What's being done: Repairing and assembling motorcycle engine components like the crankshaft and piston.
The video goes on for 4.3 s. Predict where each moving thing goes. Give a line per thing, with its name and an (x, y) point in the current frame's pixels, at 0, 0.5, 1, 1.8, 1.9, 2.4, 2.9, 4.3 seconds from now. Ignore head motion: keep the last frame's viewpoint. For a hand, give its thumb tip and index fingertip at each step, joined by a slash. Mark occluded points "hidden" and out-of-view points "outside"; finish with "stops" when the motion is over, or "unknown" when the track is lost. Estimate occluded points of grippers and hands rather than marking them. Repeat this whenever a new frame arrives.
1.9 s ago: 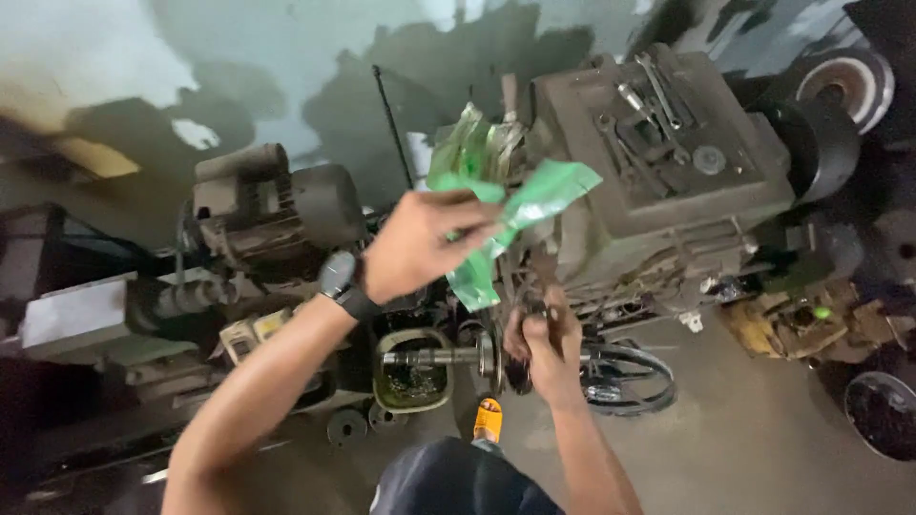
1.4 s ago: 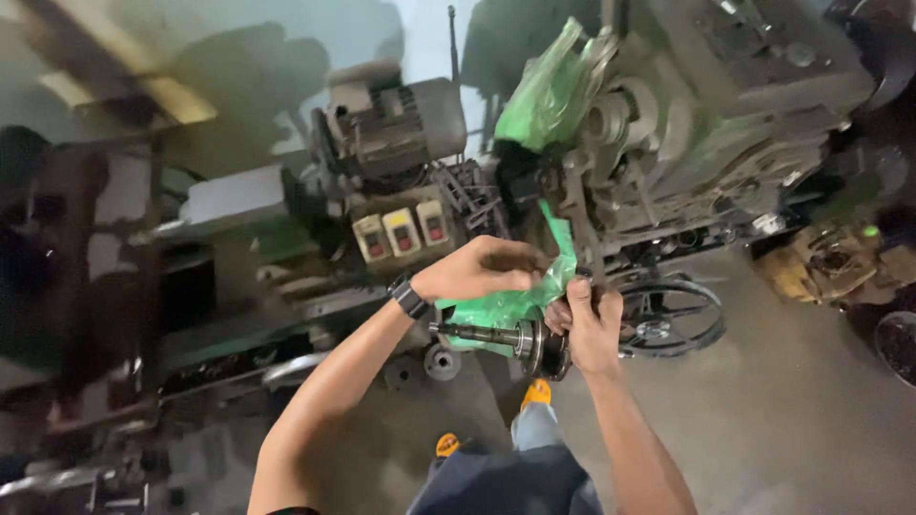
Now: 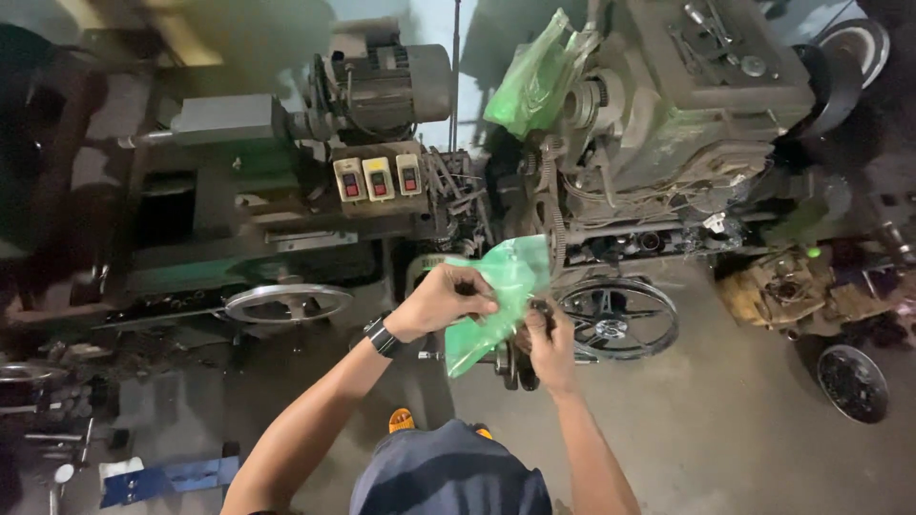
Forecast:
green plastic bag: (501, 298) (476, 289) (554, 335) (502, 274) (499, 261) (557, 321) (499, 332) (477, 381)
steel crankshaft with connecting rod: (512, 362) (566, 358) (609, 375) (661, 375) (670, 362) (684, 269) (582, 325) (489, 368)
left hand: (494, 305)/(489, 303) (379, 271)/(373, 248) (524, 338)/(538, 310) (494, 240)/(492, 236) (491, 247)/(489, 243) (521, 257)/(526, 270) (439, 266)/(447, 265) (469, 406)/(463, 389)
right hand: (530, 309)/(523, 299) (590, 315)/(582, 325) (613, 347)/(599, 346) (674, 364)/(652, 371) (693, 368)/(663, 373) (744, 304)/(699, 294) (560, 311)/(548, 328) (492, 380)/(488, 389)

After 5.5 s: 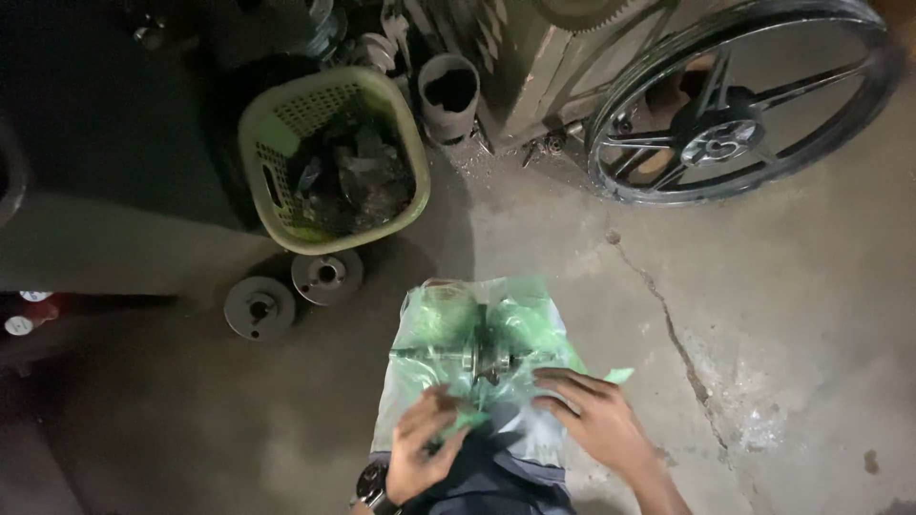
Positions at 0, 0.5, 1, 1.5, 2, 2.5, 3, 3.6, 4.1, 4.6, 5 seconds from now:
green plastic bag: (479, 351) (486, 336) (486, 326) (483, 320) (487, 324) (498, 328) (484, 332) (480, 326) (484, 328) (486, 333) (485, 357)
steel crankshaft with connecting rod: (487, 358) (487, 358) (487, 358) (487, 358) (487, 358) (487, 358) (487, 358) (487, 358) (487, 358) (495, 340) (490, 361)
left hand: (462, 425)/(457, 418) (469, 388)/(449, 344) (444, 379)/(439, 364) (504, 412)/(508, 349) (492, 302)/(500, 305) (496, 339)/(503, 331) (483, 388)/(498, 373) (480, 369)/(499, 354) (436, 431)/(453, 404) (468, 338)/(480, 310) (461, 355)/(466, 335)
right hand: (537, 399)/(541, 362) (570, 398)/(562, 376) (581, 380)/(575, 370) (507, 410)/(505, 394) (515, 330)/(525, 323) (507, 298)/(502, 311) (542, 274)/(538, 273) (514, 325)/(517, 319) (537, 278)/(543, 274) (514, 342)/(510, 307) (503, 374)/(505, 334)

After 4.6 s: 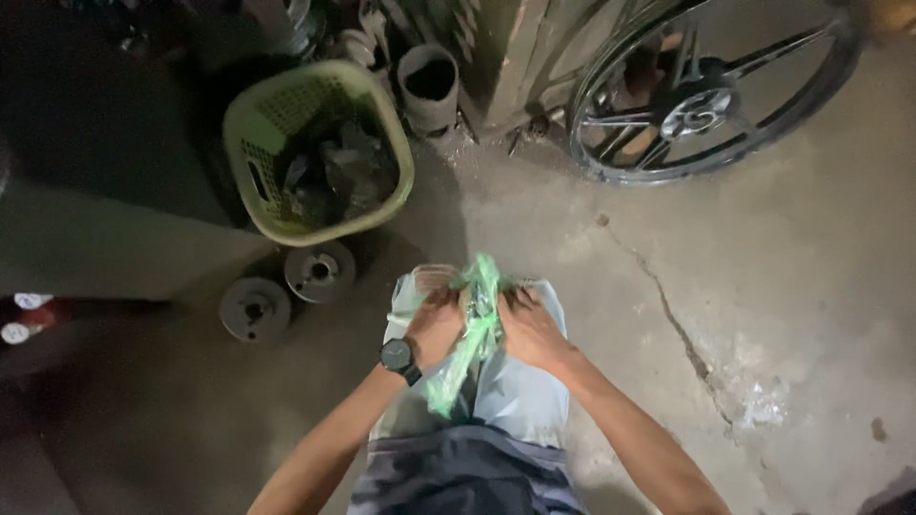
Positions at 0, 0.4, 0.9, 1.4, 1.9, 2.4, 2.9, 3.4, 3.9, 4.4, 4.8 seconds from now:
green plastic bag: (477, 322) (478, 345) (469, 333) (472, 333) (483, 312) (482, 317) (471, 312) (486, 312) (476, 314) (473, 321) (449, 397)
steel crankshaft with connecting rod: (479, 318) (479, 343) (478, 341) (478, 341) (478, 341) (478, 341) (478, 341) (478, 341) (478, 341) (477, 338) hidden
left hand: (460, 328)/(470, 300) (454, 345)/(457, 325) (464, 399)/(450, 403) (410, 432)/(405, 430) (474, 332)/(474, 330) (468, 303)/(471, 316) (477, 334)/(464, 307) (470, 349)/(458, 325) (471, 353)/(471, 334) (469, 364)/(461, 343) (443, 411)/(458, 347)
right hand: (505, 329)/(499, 295) (497, 361)/(496, 321) (483, 299)/(495, 300) (529, 308)/(528, 308) (518, 319)/(521, 295) (499, 323)/(502, 299) (477, 317)/(484, 311) (485, 355)/(478, 313) (487, 340)/(481, 320) (506, 318)/(505, 290) (480, 426)/(475, 396)

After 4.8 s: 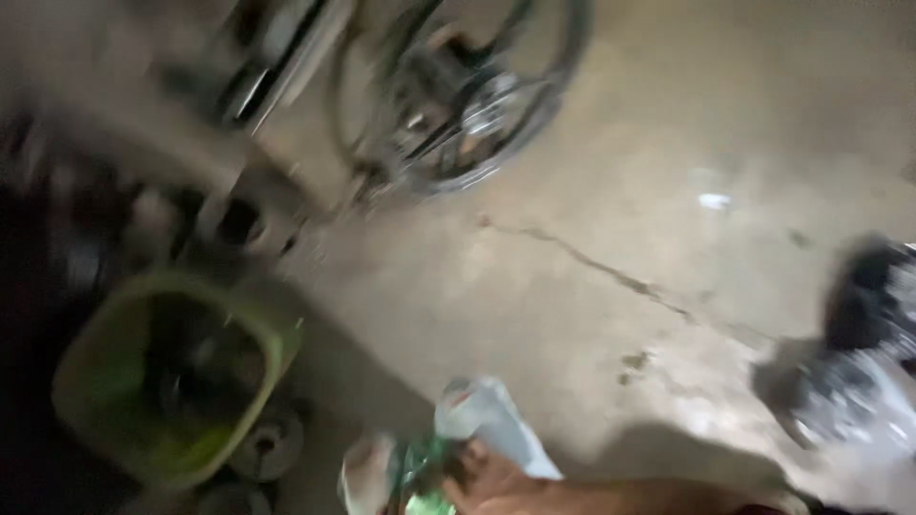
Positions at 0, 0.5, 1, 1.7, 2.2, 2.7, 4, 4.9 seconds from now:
green plastic bag: (424, 479) (715, 487) outside outside outside outside outside outside
left hand: (427, 494)/(408, 424) outside/(637, 472) outside outside outside outside outside outside
right hand: (464, 488)/(445, 463) outside outside outside outside outside outside outside

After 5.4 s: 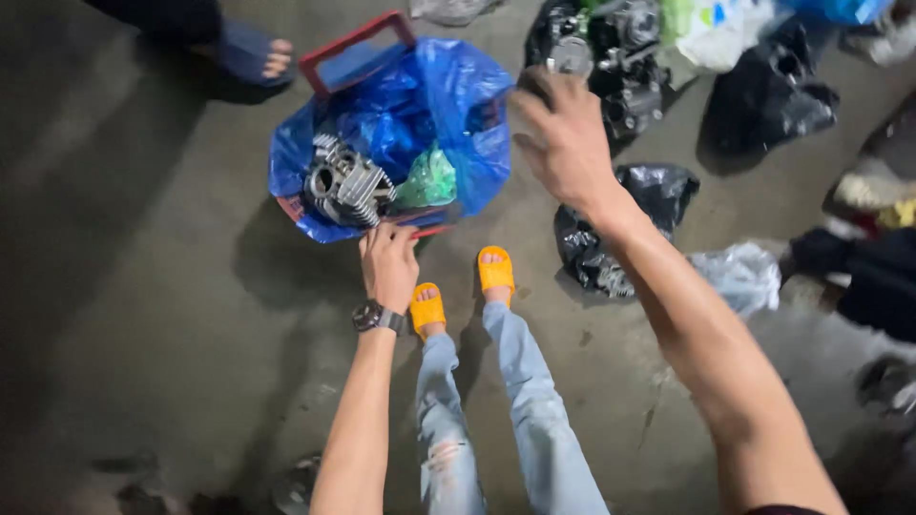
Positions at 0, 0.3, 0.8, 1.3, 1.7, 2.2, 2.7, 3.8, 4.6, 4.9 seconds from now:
blue bag with red handles: (389, 140) (436, 175) (570, 388) hidden hidden hidden hidden hidden hidden hidden
dial indicator on magnetic stand: hidden hidden hidden hidden outside outside outside outside (908, 450) (915, 453)
left hand: (411, 241)/(414, 232) (399, 267)/(404, 256) (505, 450)/(533, 428) outside outside outside outside outside (901, 454)/(900, 467) (912, 448)/(911, 465)
right hand: (521, 145)/(512, 100) (514, 307)/(522, 283) (559, 505)/(559, 493) outside outside outside outside outside outside outside

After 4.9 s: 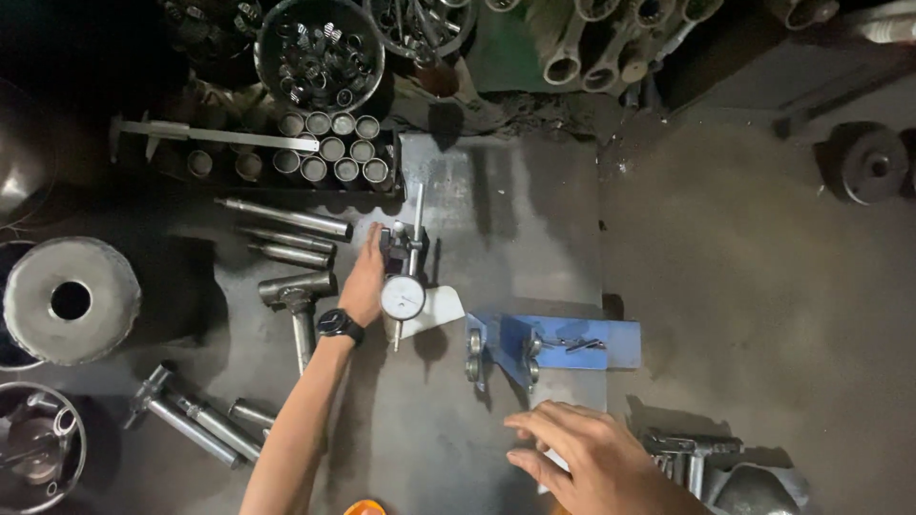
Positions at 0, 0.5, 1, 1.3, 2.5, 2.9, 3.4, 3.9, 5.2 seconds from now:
dial indicator on magnetic stand: (405, 282) (386, 272) (407, 280) (436, 271) (455, 219) (459, 222) (457, 209) stops
white card: (432, 309) (432, 309) (432, 309) (432, 309) (432, 309) (432, 309) (431, 317) (455, 424) (483, 372)
left hand: (390, 276)/(379, 225) (356, 282)/(345, 235) (415, 233)/(413, 216) (440, 206)/(439, 211) (434, 240)/(430, 228) (429, 228)/(427, 230) (405, 332)/(412, 279) (453, 424)/(420, 376) (469, 350)/(455, 308)
right hand: (515, 465)/(515, 428) outside/(512, 509) (530, 479)/(529, 442) (536, 480)/(524, 451) (493, 441)/(489, 398) (497, 433)/(491, 392) (497, 371)/(494, 345) (470, 484)/(483, 473) (573, 361)/(568, 302)

